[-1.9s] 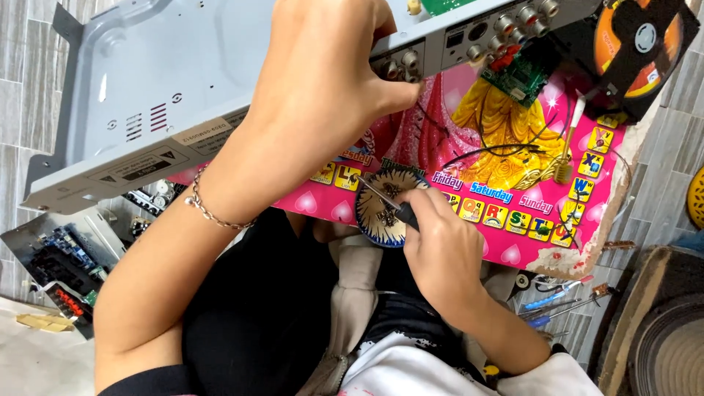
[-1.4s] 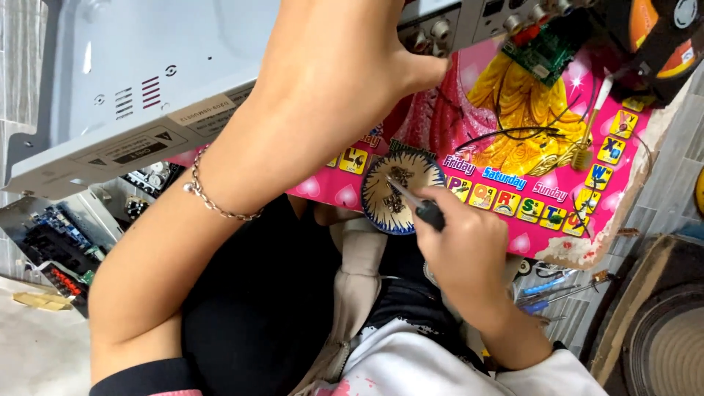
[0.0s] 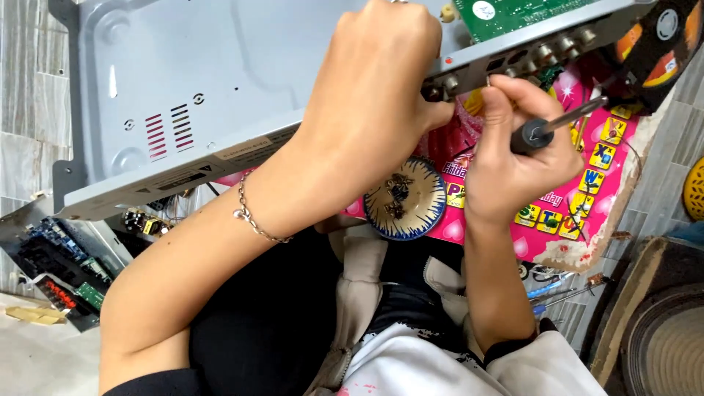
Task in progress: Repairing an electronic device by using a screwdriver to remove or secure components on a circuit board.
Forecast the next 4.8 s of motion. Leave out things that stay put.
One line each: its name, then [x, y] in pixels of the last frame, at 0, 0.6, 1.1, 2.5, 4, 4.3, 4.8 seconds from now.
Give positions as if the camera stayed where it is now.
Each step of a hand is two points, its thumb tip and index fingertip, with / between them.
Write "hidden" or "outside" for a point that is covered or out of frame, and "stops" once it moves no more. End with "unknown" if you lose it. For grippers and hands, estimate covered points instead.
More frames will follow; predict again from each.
grey metal player chassis with green circuit board: [303, 55] [314, 51] [314, 54] [329, 53] [324, 58] stops
black-handled screwdriver: [544, 129] [562, 103] [511, 129] [526, 163] [503, 159] [496, 157] [503, 160]
small silver screw: [488, 80] [500, 62] [506, 60] hidden hidden hidden hidden
left hand: [426, 102]/[391, 80] [431, 93]/[406, 61] [436, 89]/[403, 71] [435, 104]/[409, 88] [430, 110]/[410, 92] [431, 116]/[409, 93] [431, 114]/[405, 96]
right hand: [494, 82]/[501, 81] [499, 62]/[517, 69] [507, 71]/[518, 64] [507, 179]/[529, 168] [494, 177]/[505, 178] [500, 177]/[502, 183] [507, 180]/[508, 183]

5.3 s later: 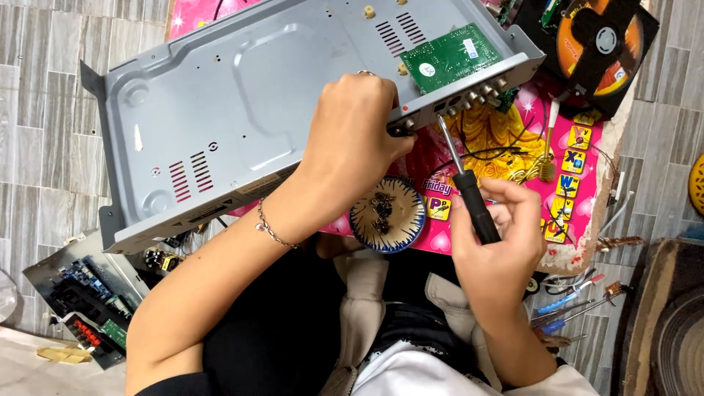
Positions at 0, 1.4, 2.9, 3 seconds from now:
left hand: [396, 144]/[377, 125] [396, 147]/[383, 125] [400, 154]/[384, 140] [400, 155]/[384, 140]
right hand: [456, 198]/[484, 183] [474, 209]/[476, 208] [465, 201]/[468, 200] [459, 206]/[468, 196]

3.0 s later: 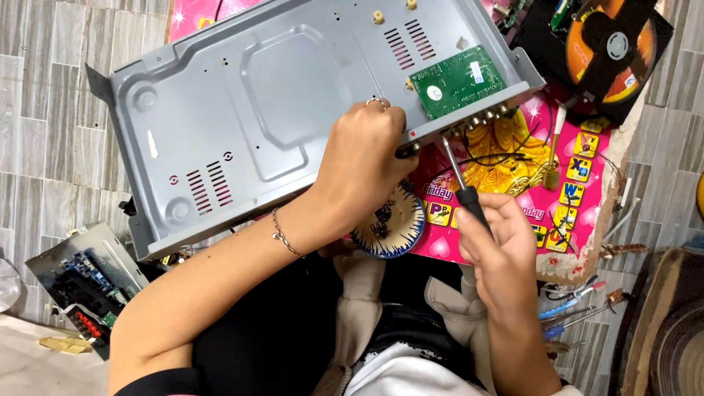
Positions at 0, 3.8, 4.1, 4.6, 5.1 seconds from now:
grey metal player chassis with green circuit board: [309, 114] [334, 48] [338, 51] [342, 52] [329, 79]
black-handled screwdriver: [465, 191] hidden hidden hidden [463, 174]
left hand: [404, 161]/[388, 146] [440, 114]/[429, 102] [433, 105]/[433, 102] [430, 91]/[430, 102] [407, 140]/[410, 133]

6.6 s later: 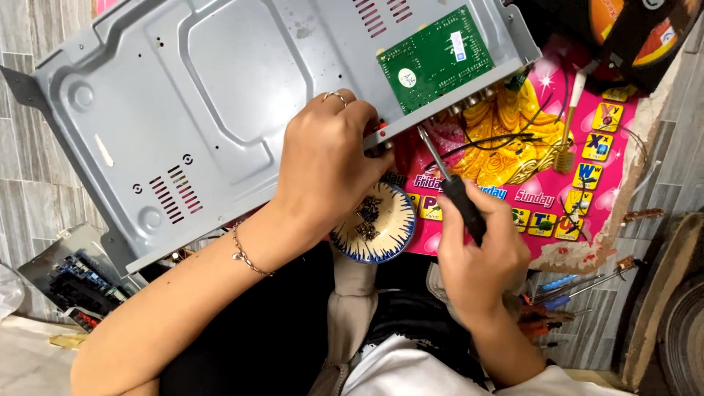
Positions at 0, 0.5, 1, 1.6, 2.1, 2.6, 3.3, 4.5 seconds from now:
right hand: [446, 197]/[470, 188] [438, 208]/[458, 197] [463, 181]/[444, 211] [457, 187]/[429, 205] [439, 197]/[461, 187] [465, 193]/[434, 196] [455, 191]/[446, 197] [437, 194]/[445, 194]

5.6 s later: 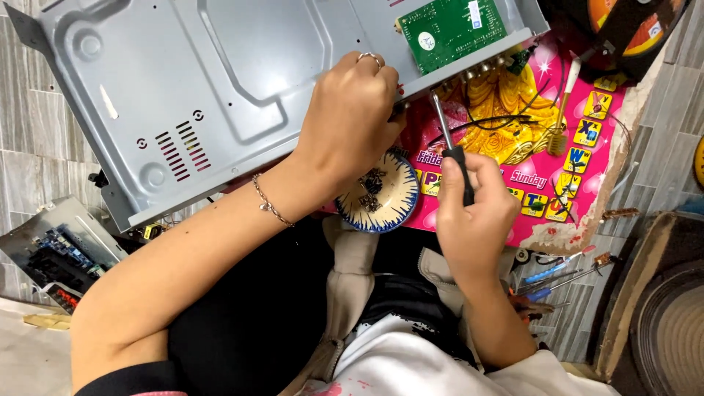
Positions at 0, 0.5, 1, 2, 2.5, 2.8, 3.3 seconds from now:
grey metal player chassis with green circuit board: [280, 55] [285, 54] [283, 55] [240, 91] [236, 95] [235, 95] [266, 73]
black-handled screwdriver: [453, 152] [456, 151] [459, 153] [416, 194] [393, 184] [393, 186] [541, 124]
left hand: [386, 113]/[375, 103] [390, 118]/[375, 105] [388, 117]/[374, 104] [386, 95]/[355, 86] [384, 97]/[357, 89] [378, 99]/[355, 86] [389, 110]/[365, 85]
right hand: [451, 162]/[448, 164] [445, 168]/[462, 163] [471, 153]/[465, 175] [398, 184]/[406, 187] [389, 180]/[393, 184] [404, 200]/[395, 193] [468, 106]/[483, 155]

